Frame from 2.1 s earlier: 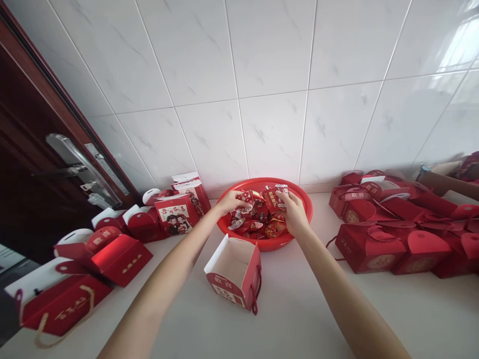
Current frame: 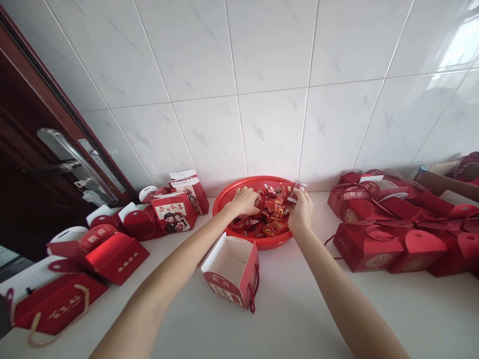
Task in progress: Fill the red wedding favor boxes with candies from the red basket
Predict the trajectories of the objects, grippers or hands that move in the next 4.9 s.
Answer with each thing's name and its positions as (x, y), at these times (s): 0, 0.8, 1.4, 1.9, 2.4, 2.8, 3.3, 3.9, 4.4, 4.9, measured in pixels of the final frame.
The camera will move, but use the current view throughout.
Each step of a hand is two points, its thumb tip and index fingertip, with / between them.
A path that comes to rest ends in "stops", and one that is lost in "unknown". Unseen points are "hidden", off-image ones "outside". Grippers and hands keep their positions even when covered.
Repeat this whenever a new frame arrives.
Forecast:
left hand: (260, 213)/(261, 207) (265, 195)/(268, 189) (260, 193)/(266, 190) (270, 217)/(282, 220) (270, 202)/(271, 197) (269, 197)/(265, 187) (270, 201)/(272, 189) (274, 235)/(275, 228) (275, 235)/(267, 226) (272, 213)/(276, 214)
right hand: (293, 187)/(297, 195) (288, 188)/(291, 191) (286, 187)/(289, 190) (291, 186)/(296, 192) (291, 188)/(296, 193) (284, 189)/(286, 189) (283, 188)/(288, 190) (290, 187)/(295, 191) stops

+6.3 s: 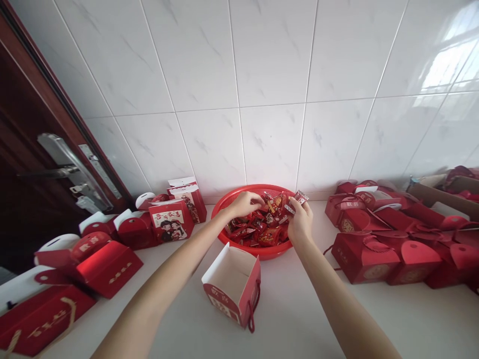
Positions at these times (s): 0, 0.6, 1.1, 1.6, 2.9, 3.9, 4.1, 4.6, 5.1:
red favor box with cord handle and cream label: (232, 285) (232, 285) (232, 285) (232, 285) (232, 285) (234, 293) (235, 295) stops
bunch of red and white candy packets: (295, 203) (295, 203) (295, 203) (294, 203) (290, 204) (240, 240) (246, 239) (245, 243) (235, 251)
red candy packet with white label: hidden hidden hidden hidden (242, 210) (220, 265) (222, 269) hidden hidden
left hand: (259, 206)/(264, 206) (260, 219)/(270, 221) (259, 229)/(267, 225) (257, 215)/(259, 217) (239, 205)/(238, 203) (222, 251)/(222, 255) (224, 253)/(214, 253) (214, 268)/(214, 266) (218, 281)/(211, 273)
right hand: (289, 198)/(293, 199) (290, 197)/(294, 201) (289, 198)/(293, 200) (289, 198)/(293, 201) (283, 199)/(286, 200) (234, 253)/(243, 251) (243, 252)/(250, 251) (245, 255)/(250, 255) (231, 270)/(239, 268)

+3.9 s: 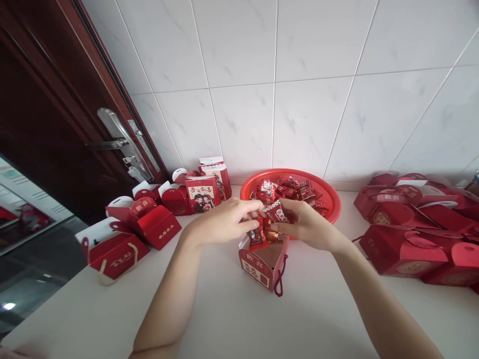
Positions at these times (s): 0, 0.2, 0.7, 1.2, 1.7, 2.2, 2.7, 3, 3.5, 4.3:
red favor box with cord handle and cream label: (263, 260) (264, 262) (264, 261) (262, 264) (263, 266) (262, 264) (262, 263) (260, 260) (264, 260) (270, 267)
bunch of red and white candy packets: (274, 214) (278, 215) (277, 218) (269, 224) (261, 224) (265, 223) (263, 257) (263, 257) (263, 257) hidden
left hand: (258, 222)/(257, 225) (258, 224)/(252, 222) (248, 235)/(250, 234) (251, 247)/(245, 239) (245, 244)/(253, 239) (246, 243)/(253, 238) (249, 237)/(259, 235) (249, 230)/(237, 239) (246, 242)/(241, 251) (270, 247)/(277, 236)
right hand: (270, 225)/(278, 225) (277, 226)/(283, 226) (279, 229)/(283, 229) (267, 239)/(274, 238) (258, 235)/(263, 236) (265, 239)/(264, 234) (272, 231)/(261, 231) (279, 224)/(272, 229) (279, 234)/(272, 235) (278, 260)/(276, 259)

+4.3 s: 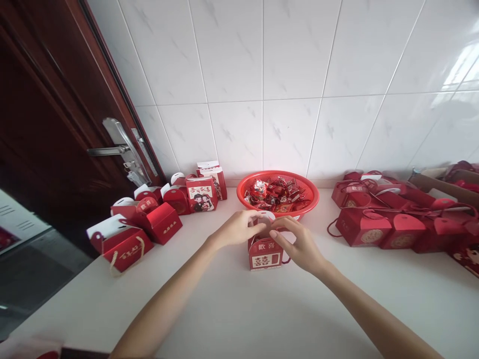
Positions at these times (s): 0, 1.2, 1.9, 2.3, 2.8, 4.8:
red favor box with cord handle and cream label: (265, 247) (266, 247) (269, 252) (269, 253) (277, 255) hidden
left hand: (265, 226)/(270, 220) (257, 223)/(255, 210) (268, 245)/(265, 240) (267, 247)/(265, 241) (276, 242)/(275, 238) (279, 255)/(283, 253)
right hand: (272, 231)/(270, 232) (271, 252)/(264, 241) (280, 234)/(278, 230) (285, 250)/(282, 249) (280, 247)/(280, 242) unknown

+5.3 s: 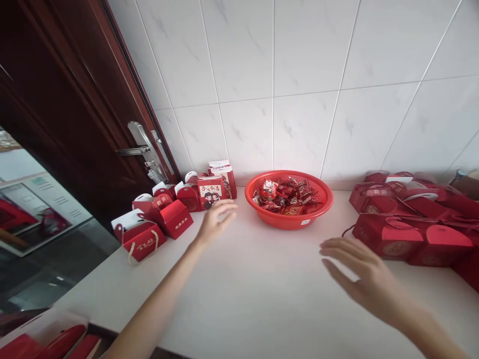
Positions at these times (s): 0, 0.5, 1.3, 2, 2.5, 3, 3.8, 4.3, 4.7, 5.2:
red favor box with cartoon wedding couple: (213, 191) (225, 204) (249, 227) (264, 238) (264, 242) stops
red snack packet with white picture: (269, 188) (269, 188) (269, 188) (269, 188) (269, 188) (270, 186) (284, 186) (285, 187) (285, 187) (286, 177)
right hand: (326, 259)/(319, 257) (300, 282)/(294, 293) (289, 274)/(281, 255) (289, 258)/(288, 261) (287, 260)/(287, 264) (288, 260)/(286, 263) (303, 204)/(301, 201) (290, 181)/(296, 186) (293, 181)/(301, 189) (295, 179)/(298, 183)

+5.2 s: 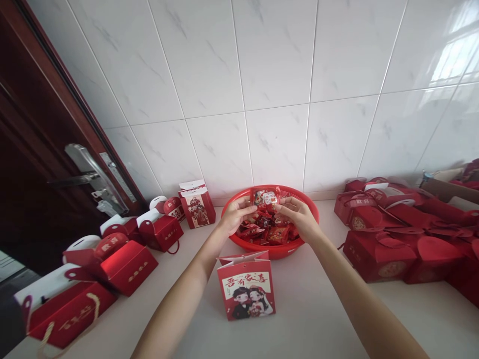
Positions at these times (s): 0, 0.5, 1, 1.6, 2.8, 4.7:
red snack packet with white picture: (266, 199) (267, 198) (269, 211) (270, 220) (291, 196) (293, 196)
left hand: (260, 208)/(259, 200) (259, 206)/(258, 196) (259, 204)/(261, 203) (270, 217)/(271, 213) (251, 201)/(250, 198) (255, 210)/(252, 211)
right hand: (276, 204)/(281, 205) (278, 203)/(285, 210) (274, 207)/(282, 210) (270, 212)/(273, 216) (290, 193)/(297, 203) (291, 194)/(292, 196)

